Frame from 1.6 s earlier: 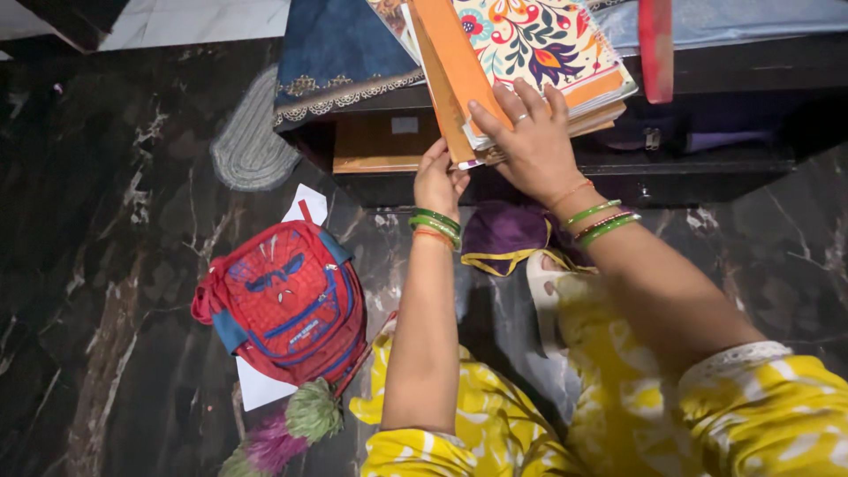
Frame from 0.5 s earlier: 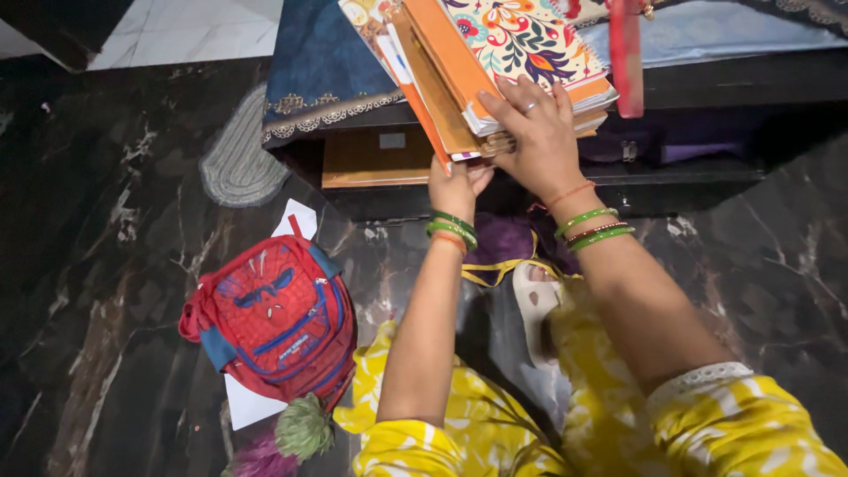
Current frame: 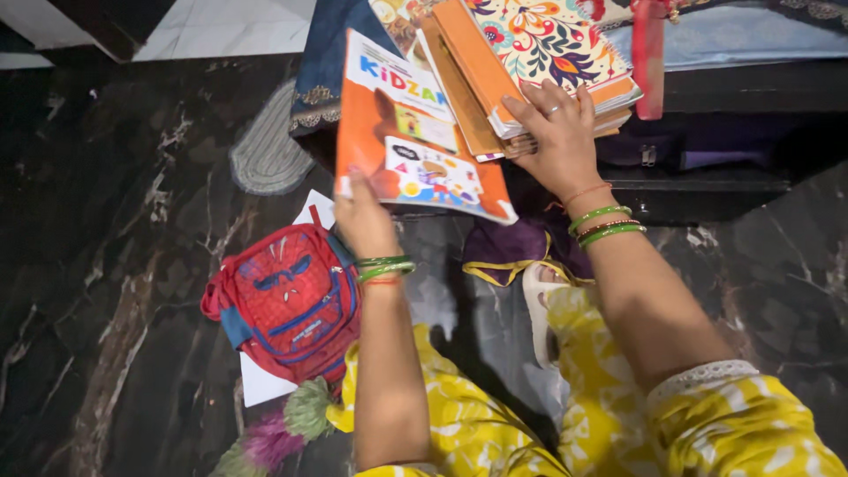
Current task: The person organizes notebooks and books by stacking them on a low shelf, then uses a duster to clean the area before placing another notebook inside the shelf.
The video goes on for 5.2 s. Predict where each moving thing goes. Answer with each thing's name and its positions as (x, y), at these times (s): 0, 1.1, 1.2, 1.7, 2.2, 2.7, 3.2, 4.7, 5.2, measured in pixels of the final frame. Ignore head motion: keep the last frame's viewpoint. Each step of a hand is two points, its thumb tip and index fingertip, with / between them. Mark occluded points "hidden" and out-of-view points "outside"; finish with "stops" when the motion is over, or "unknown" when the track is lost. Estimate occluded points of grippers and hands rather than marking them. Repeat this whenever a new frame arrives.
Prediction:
orange and white Kidzania book: (417, 133) (357, 218) (361, 220) (366, 219) (407, 185) (409, 173) (404, 167) (385, 156) (385, 156)
left hand: (354, 175)/(364, 170) (269, 219)/(293, 213) (275, 220)/(297, 215) (256, 232)/(293, 214) (358, 214)/(358, 204) (375, 195)/(359, 186) (369, 186)/(354, 185) (428, 158)/(429, 150) (445, 159)/(459, 149)
right hand: (506, 149)/(506, 101) (415, 216)/(467, 183) (421, 209)/(470, 179) (443, 189)/(445, 204) (475, 176)/(475, 183) (459, 168)/(459, 173) (462, 164)/(456, 170) (463, 178)/(447, 136) (481, 183)/(468, 156)

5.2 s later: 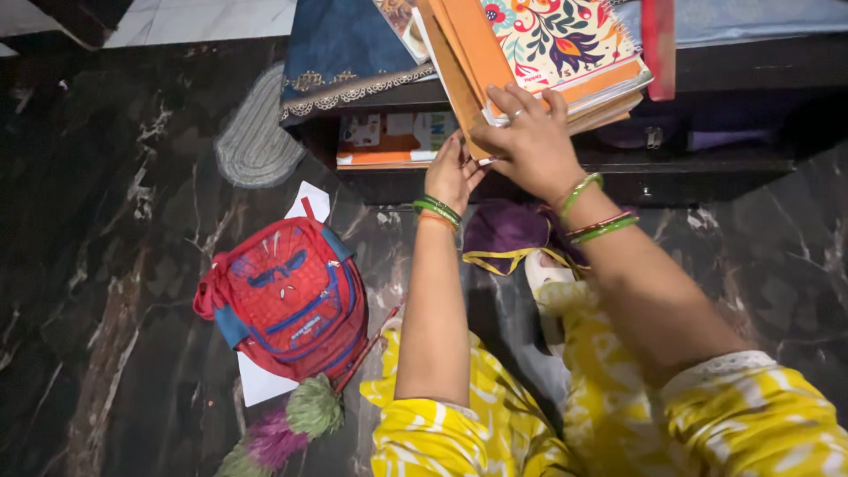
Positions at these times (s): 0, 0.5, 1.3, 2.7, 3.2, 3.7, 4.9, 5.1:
brown paper-covered notebook with white label: hidden hidden (489, 95) (245, 265) (351, 252) (371, 145) (353, 124) (352, 124)
left hand: (452, 140)/(466, 130) (478, 141)/(486, 129) (474, 165)/(477, 158) (203, 240)/(230, 226) (325, 257)/(328, 264) (368, 183)/(371, 189) (358, 177)/(346, 166) (361, 178)/(347, 166)
right hand: (492, 164)/(479, 134) (498, 141)/(474, 111) (506, 132)/(495, 98) (418, 173)/(443, 127) (442, 200)/(439, 197) (494, 153)/(488, 154) (466, 159)/(461, 158) (466, 159)/(461, 159)

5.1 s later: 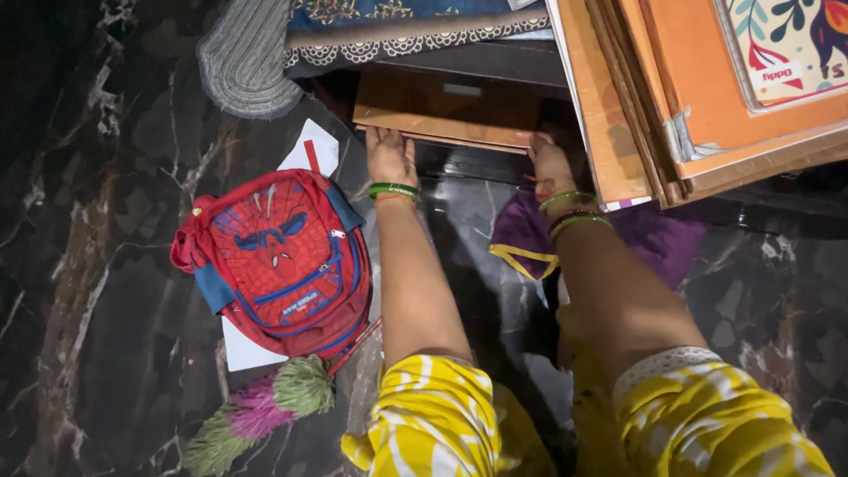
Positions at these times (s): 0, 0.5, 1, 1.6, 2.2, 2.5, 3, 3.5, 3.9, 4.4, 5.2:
brown paper-covered notebook with white label: (447, 110) (483, 136) outside stops
white and purple Art and Craft book: (576, 113) (576, 113) (576, 113) (576, 113) (651, 57) (706, 118) (479, 184) (410, 427) (446, 306) (409, 293) (463, 99)
left hand: (393, 132)/(376, 111) (386, 109)/(380, 97) (496, 123)/(470, 104) (570, 130)/(593, 120) (613, 126)/(620, 94) (617, 141)/(626, 125) (303, 198)/(279, 127) (232, 259)/(251, 200) (265, 200)/(298, 185) (266, 243)/(306, 219) (372, 108)/(365, 97)
right hand: (532, 130)/(524, 126) (498, 183)/(534, 157) (541, 156)/(547, 109) (633, 173)/(719, 45) (660, 134)/(655, 79) (679, 127)/(678, 86) (683, 125)/(666, 89) (573, 155)/(537, 140) (572, 142)/(524, 157) (506, 207)/(493, 198) (550, 119)/(542, 111)

